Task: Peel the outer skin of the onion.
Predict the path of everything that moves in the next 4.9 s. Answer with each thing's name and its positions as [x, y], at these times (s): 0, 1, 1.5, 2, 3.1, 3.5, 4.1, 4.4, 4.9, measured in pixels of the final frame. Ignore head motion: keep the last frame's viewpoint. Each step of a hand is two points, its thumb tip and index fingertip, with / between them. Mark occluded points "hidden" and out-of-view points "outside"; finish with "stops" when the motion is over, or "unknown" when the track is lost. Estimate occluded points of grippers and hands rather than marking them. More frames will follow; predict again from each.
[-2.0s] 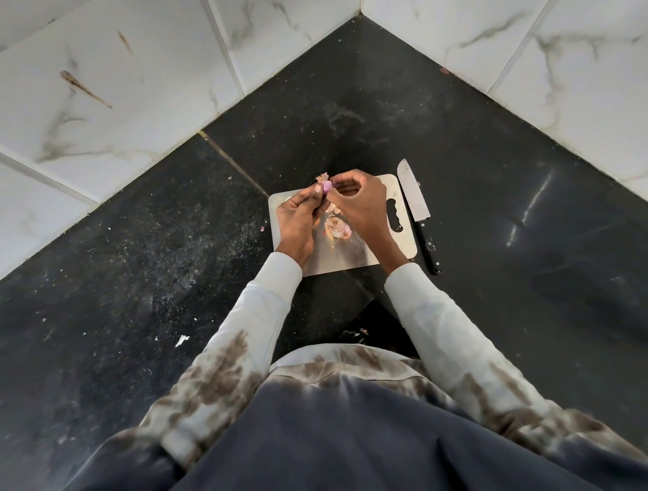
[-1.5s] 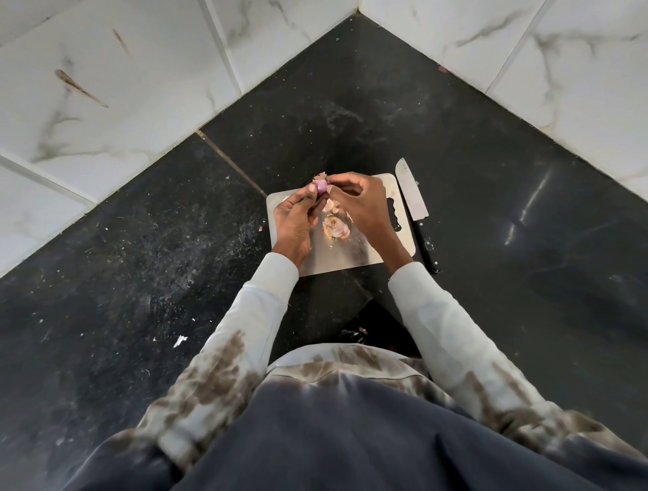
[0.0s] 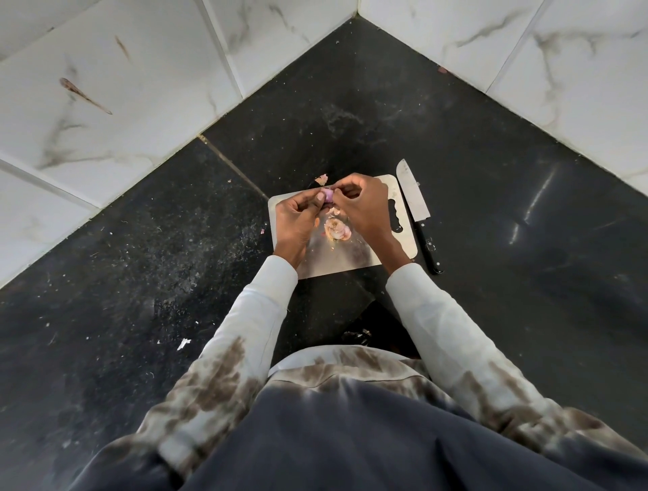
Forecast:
small purple onion piece: [326, 195] [322, 193] [322, 191] [321, 192] [326, 189] [322, 199] [309, 208] [300, 211] [287, 206]
left hand: [323, 198]/[326, 194] [326, 196]/[327, 193] [323, 191]/[331, 188] [318, 193]/[324, 193] [320, 190]/[324, 187] [316, 194]/[324, 189] [327, 215]/[315, 190] [321, 214]/[311, 189] [284, 202]/[280, 192]
right hand: [330, 188]/[334, 187] [326, 188]/[334, 185] [327, 185]/[331, 179] [324, 187]/[331, 181] [323, 181]/[331, 178] [328, 184]/[334, 183] [327, 183]/[330, 181] [331, 177]/[334, 179] [345, 196]/[345, 193]

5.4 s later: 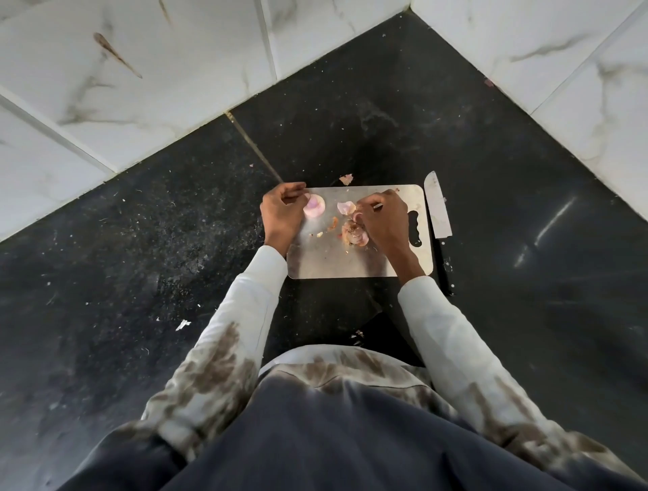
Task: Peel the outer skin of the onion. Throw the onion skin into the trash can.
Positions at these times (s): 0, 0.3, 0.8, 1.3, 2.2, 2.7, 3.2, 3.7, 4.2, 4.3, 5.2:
pile of onion skins: [354, 230] [354, 230] [354, 230] [354, 230] [359, 225] [361, 224] [363, 224] [366, 221] [368, 222] [370, 223] [383, 344]
left hand: [305, 197]/[303, 186] [300, 190]/[299, 181] [329, 198]/[330, 187] [336, 205]/[339, 199] [335, 220]/[339, 206] [337, 223]/[340, 206] [339, 218]/[345, 208] [342, 208]/[346, 198] [362, 218]/[361, 211] [365, 219]/[365, 216] [368, 360]/[371, 351]
right hand: [364, 204]/[362, 203] [382, 196]/[367, 193] [348, 192]/[346, 182] [358, 212]/[362, 206] [395, 224]/[398, 202] [374, 245]/[387, 220] [351, 245]/[384, 207] [350, 248]/[381, 209] [367, 226]/[370, 210] [369, 224]/[367, 213] [372, 373]/[379, 353]

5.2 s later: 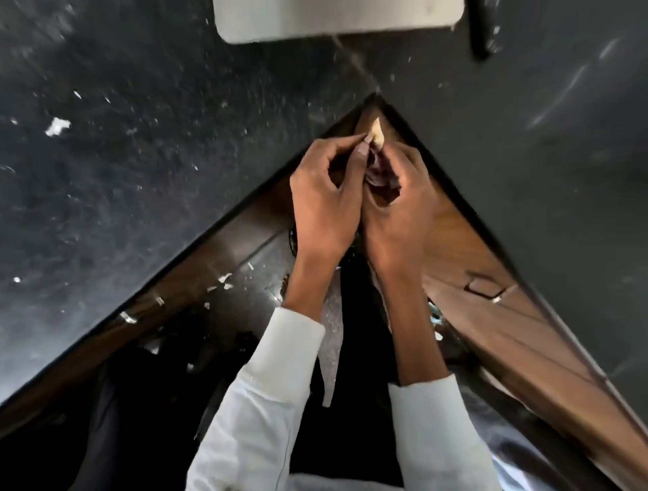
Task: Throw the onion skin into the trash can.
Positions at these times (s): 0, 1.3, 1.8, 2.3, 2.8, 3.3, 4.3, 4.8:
pile of onion skins: [378, 162] [327, 236] stops
left hand: [357, 147]/[362, 139] [320, 248]/[321, 243] [354, 188]/[352, 180] outside outside outside [334, 151]/[347, 139] [323, 238]/[332, 229]
right hand: [363, 169]/[375, 138] [325, 249]/[331, 236] [359, 177]/[360, 158] outside outside outside [361, 146]/[353, 154] [331, 247]/[330, 244]

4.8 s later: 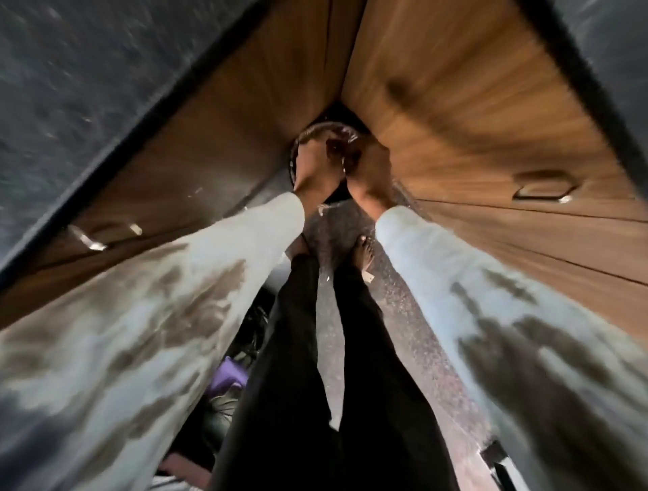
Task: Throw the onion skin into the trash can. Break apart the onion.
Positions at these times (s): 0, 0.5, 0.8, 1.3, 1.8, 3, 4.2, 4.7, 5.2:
left hand: [334, 145]/[344, 136] [324, 163]/[326, 165] [323, 168]/[329, 169] [326, 169]/[331, 167] outside outside outside outside outside
right hand: [344, 156]/[342, 154] [345, 168]/[345, 166] [346, 170]/[345, 169] [346, 159]/[348, 155] outside unknown

